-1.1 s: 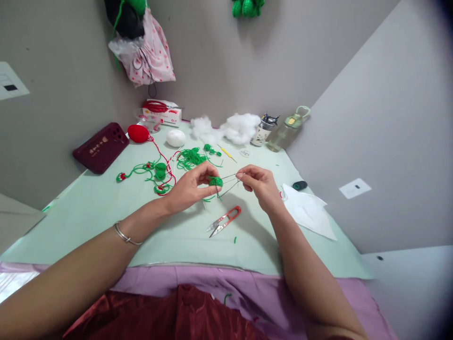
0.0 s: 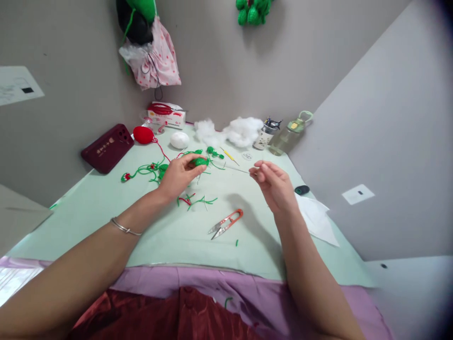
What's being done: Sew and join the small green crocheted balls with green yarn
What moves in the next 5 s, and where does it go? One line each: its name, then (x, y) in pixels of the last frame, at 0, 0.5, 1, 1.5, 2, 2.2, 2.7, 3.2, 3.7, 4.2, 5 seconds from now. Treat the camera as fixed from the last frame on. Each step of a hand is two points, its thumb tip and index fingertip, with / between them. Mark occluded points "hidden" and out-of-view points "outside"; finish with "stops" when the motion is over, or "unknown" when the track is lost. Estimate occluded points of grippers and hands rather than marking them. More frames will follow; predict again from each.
small green crocheted ball: (201, 162) (202, 163) (208, 173) (220, 202) (215, 193) (207, 175) (198, 157) (167, 136) (196, 151) (217, 172) (221, 176)
sewing needle threaded with green yarn: (244, 171) (299, 156) (218, 183) (226, 181) (235, 179) (265, 164) (234, 177) (346, 151) (273, 172) (223, 187) (224, 183)
left hand: (206, 167)/(206, 161) (204, 170)/(207, 157) (215, 178)/(219, 172) (230, 210)/(226, 210) (224, 199)/(221, 199) (216, 181)/(212, 177) (205, 162)/(205, 151) (175, 140)/(168, 131) (200, 156)/(195, 144) (221, 178)/(217, 167) (224, 179)/(217, 173)
right hand: (263, 165)/(258, 166) (294, 159)/(292, 161) (220, 183)/(216, 194) (223, 181)/(225, 196) (238, 176)/(237, 191) (259, 170)/(257, 187) (251, 184)/(240, 194) (333, 158)/(322, 158) (261, 185)/(257, 188) (227, 191)/(224, 192) (225, 187)/(225, 190)

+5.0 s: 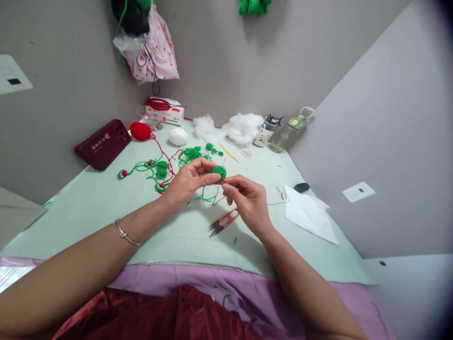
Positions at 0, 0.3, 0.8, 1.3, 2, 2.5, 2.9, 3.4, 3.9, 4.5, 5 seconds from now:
small green crocheted ball: (219, 173) (219, 176) (219, 189) (216, 193) (220, 183) (219, 180) (219, 180) (220, 179) (219, 179) (218, 176) (211, 167)
sewing needle threaded with green yarn: (223, 180) (225, 176) (285, 158) (288, 158) (293, 157) (230, 183) (229, 184) (226, 185) (224, 183) (226, 183) (236, 173)
left hand: (222, 176)/(216, 170) (223, 184)/(218, 175) (222, 195)/(221, 188) (214, 201)/(220, 195) (222, 188)/(223, 179) (222, 182)/(223, 176) (222, 183)/(222, 175) (222, 182)/(222, 175) (223, 185)/(220, 176) (217, 181)/(222, 171) (213, 168)/(210, 162)
right hand: (223, 185)/(223, 187) (226, 181)/(231, 182) (267, 163)/(270, 170) (348, 161)/(358, 170) (297, 163)/(295, 166) (242, 185)/(233, 185) (238, 187)/(230, 189) (226, 188)/(225, 190) (225, 185)/(227, 186) (228, 189)/(224, 188) (241, 178)/(240, 181)

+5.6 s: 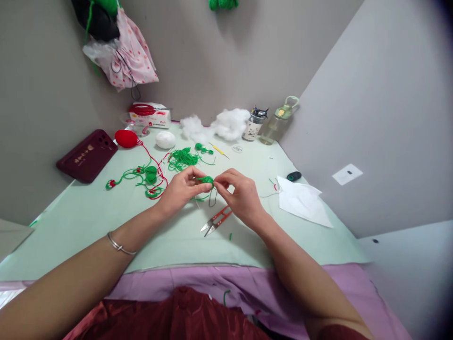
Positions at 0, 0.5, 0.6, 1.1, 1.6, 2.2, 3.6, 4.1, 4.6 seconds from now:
small green crocheted ball: (207, 182) (211, 185) (210, 183) (193, 164) (182, 157) (176, 155) (200, 169) stops
sewing needle threaded with green yarn: (213, 181) (219, 187) (219, 182) (266, 145) (302, 143) (318, 141) (207, 178) stops
left hand: (214, 186)/(204, 180) (214, 190)/(212, 182) (213, 187)/(212, 178) (191, 164)/(194, 156) (180, 158)/(183, 151) (175, 155)/(171, 153) (199, 169)/(201, 162) (201, 175)/(198, 165) (203, 176)/(199, 168)
right hand: (217, 184)/(215, 189) (222, 187)/(221, 189) (223, 185)/(222, 187) (270, 149)/(269, 149) (309, 144)/(313, 142) (307, 146)/(319, 140) (211, 184)/(210, 185) stops

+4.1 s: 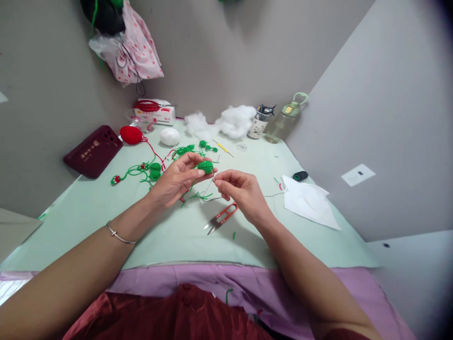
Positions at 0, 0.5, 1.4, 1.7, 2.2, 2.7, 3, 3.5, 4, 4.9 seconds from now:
small green crocheted ball: (206, 167) (207, 169) (211, 176) (212, 181) (198, 170) (205, 171) (207, 172) (206, 172) (207, 172) (211, 176)
sewing needle threaded with green yarn: (213, 176) (213, 176) (217, 173) (233, 169) (313, 158) (273, 146) (221, 171) (215, 178) stops
left hand: (206, 172)/(202, 162) (208, 173)/(203, 165) (213, 181)/(211, 171) (216, 183)/(215, 174) (201, 168)/(206, 167) (207, 170)/(207, 165) (208, 172)/(210, 165) (208, 173)/(210, 165) (208, 174)/(209, 166) (212, 180)/(211, 171)
right hand: (215, 182)/(216, 184) (213, 181)/(214, 183) (219, 175)/(219, 175) (237, 162)/(238, 167) (311, 143)/(320, 161) (276, 148)/(276, 150) (225, 176)/(224, 178) (218, 183)/(218, 187) (219, 183)/(218, 187) (215, 180)/(221, 184)

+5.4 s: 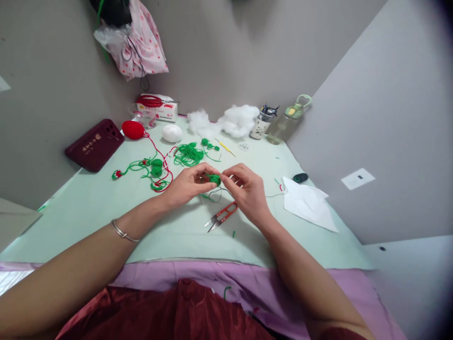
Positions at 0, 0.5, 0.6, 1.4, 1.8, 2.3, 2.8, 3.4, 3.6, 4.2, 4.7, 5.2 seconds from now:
sewing needle threaded with green yarn: (221, 176) (352, 145) (354, 153) (219, 178) (217, 179) (217, 179) (217, 179) (215, 178) (217, 178) (228, 174) (367, 148) (247, 167)
left hand: (218, 185)/(219, 177) (213, 188)/(215, 182) (214, 187)/(215, 182) (215, 176)/(216, 169) (215, 178)/(215, 169) (215, 179)/(212, 170) (214, 178)/(211, 169) (215, 179)/(208, 170) (217, 181)/(208, 172) (221, 191)/(219, 182) (217, 189)/(216, 186) (216, 183)/(217, 177)
right hand: (223, 175)/(225, 179) (346, 142)/(347, 155) (355, 145)/(359, 159) (222, 181)/(221, 186) (222, 183)/(220, 188) (222, 184)/(220, 188) (222, 184)/(220, 188) (217, 182)/(218, 186) (217, 181)/(220, 185) (232, 169)/(234, 173) (364, 149)/(361, 163) (256, 167)/(252, 168)

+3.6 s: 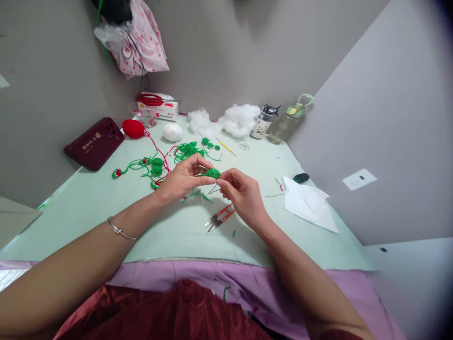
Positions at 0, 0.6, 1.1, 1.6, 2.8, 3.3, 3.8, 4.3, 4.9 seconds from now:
sewing needle threaded with green yarn: (217, 178) (228, 174) (370, 148) (248, 166) (224, 181) (223, 182) (217, 181) (319, 141) (376, 153)
left hand: (217, 180)/(208, 171) (221, 191)/(219, 181) (217, 189)/(216, 185) (216, 183)/(218, 176) (217, 186)/(214, 175) (219, 188)/(217, 179) (221, 188)/(219, 185) (218, 188)/(217, 183) (214, 182)/(211, 176)
right hand: (217, 180)/(221, 185) (233, 169)/(234, 173) (367, 149)/(364, 163) (257, 167)/(252, 168) (233, 181)/(227, 188) (226, 182)/(225, 184) (220, 182)/(218, 185) (313, 147)/(306, 157) (363, 149)/(367, 156)

